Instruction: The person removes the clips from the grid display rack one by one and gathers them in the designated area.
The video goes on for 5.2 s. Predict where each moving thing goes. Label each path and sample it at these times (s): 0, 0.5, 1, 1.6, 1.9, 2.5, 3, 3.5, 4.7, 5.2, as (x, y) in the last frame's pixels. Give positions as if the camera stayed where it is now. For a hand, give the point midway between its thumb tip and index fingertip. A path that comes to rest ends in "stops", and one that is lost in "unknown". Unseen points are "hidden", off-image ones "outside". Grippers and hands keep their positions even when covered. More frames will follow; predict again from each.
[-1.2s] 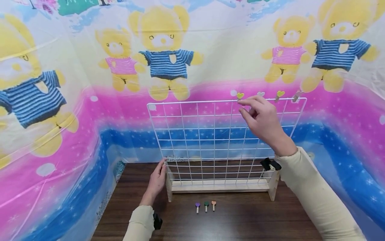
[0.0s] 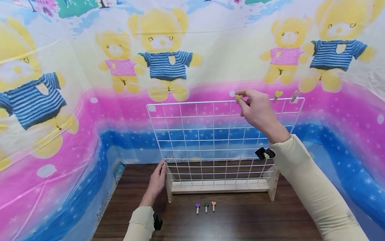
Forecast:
yellow heart clip: (239, 98) (239, 98) (240, 100) (236, 124) (232, 139) (225, 163) (224, 181) (226, 194) (224, 207) (223, 206)
right hand: (229, 98) (230, 99) (230, 100) (227, 124) (223, 138) (217, 162) (217, 179) (218, 190) (218, 202) (217, 202)

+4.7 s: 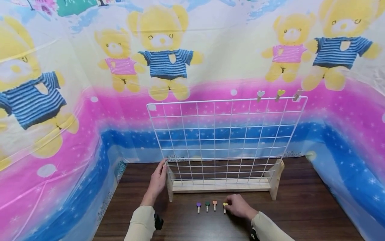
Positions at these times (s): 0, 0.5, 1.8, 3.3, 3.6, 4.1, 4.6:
right hand: (219, 202) (219, 201) (223, 189) (249, 126) (250, 111) (251, 96) (249, 92)

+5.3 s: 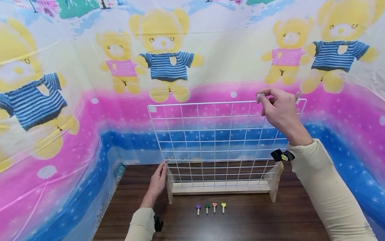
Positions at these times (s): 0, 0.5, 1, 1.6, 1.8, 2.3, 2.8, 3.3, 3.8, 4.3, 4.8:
white heart clip: (260, 97) (257, 107) (250, 133) (246, 157) (244, 166) (240, 181) (236, 195) (233, 205) stops
right hand: (251, 97) (248, 107) (241, 133) (237, 156) (236, 163) (231, 179) (229, 191) (226, 200) stops

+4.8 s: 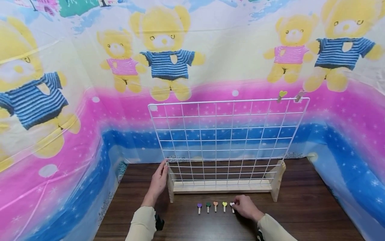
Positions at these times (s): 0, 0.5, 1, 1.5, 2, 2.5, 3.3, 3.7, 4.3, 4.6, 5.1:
yellow heart clip: (282, 95) (282, 95) (282, 95) (282, 95) (282, 95) (281, 95) (281, 95) (281, 96) (284, 97) (281, 109) (273, 130)
right hand: (227, 201) (229, 199) (239, 176) (249, 151) (262, 127) (273, 101) (271, 92) (271, 97) (273, 97) (271, 108) (262, 129)

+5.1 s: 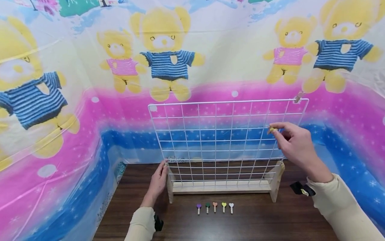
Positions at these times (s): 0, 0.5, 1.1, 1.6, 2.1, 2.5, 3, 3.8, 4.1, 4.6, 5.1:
yellow heart clip: (272, 131) (262, 152) (250, 178) (245, 195) (242, 203) (240, 207) stops
right hand: (262, 130) (252, 150) (241, 175) (237, 190) (234, 198) (233, 202) (232, 201) (232, 200) (232, 200) (232, 199) (243, 181)

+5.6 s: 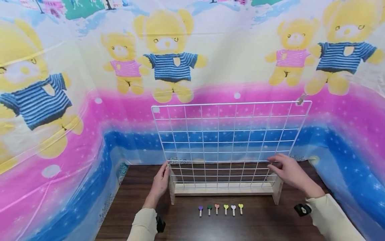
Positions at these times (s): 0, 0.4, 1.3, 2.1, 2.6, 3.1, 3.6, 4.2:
right hand: (259, 161) (270, 145) (294, 108) (291, 96) (291, 97) (292, 96) (292, 95) (291, 93)

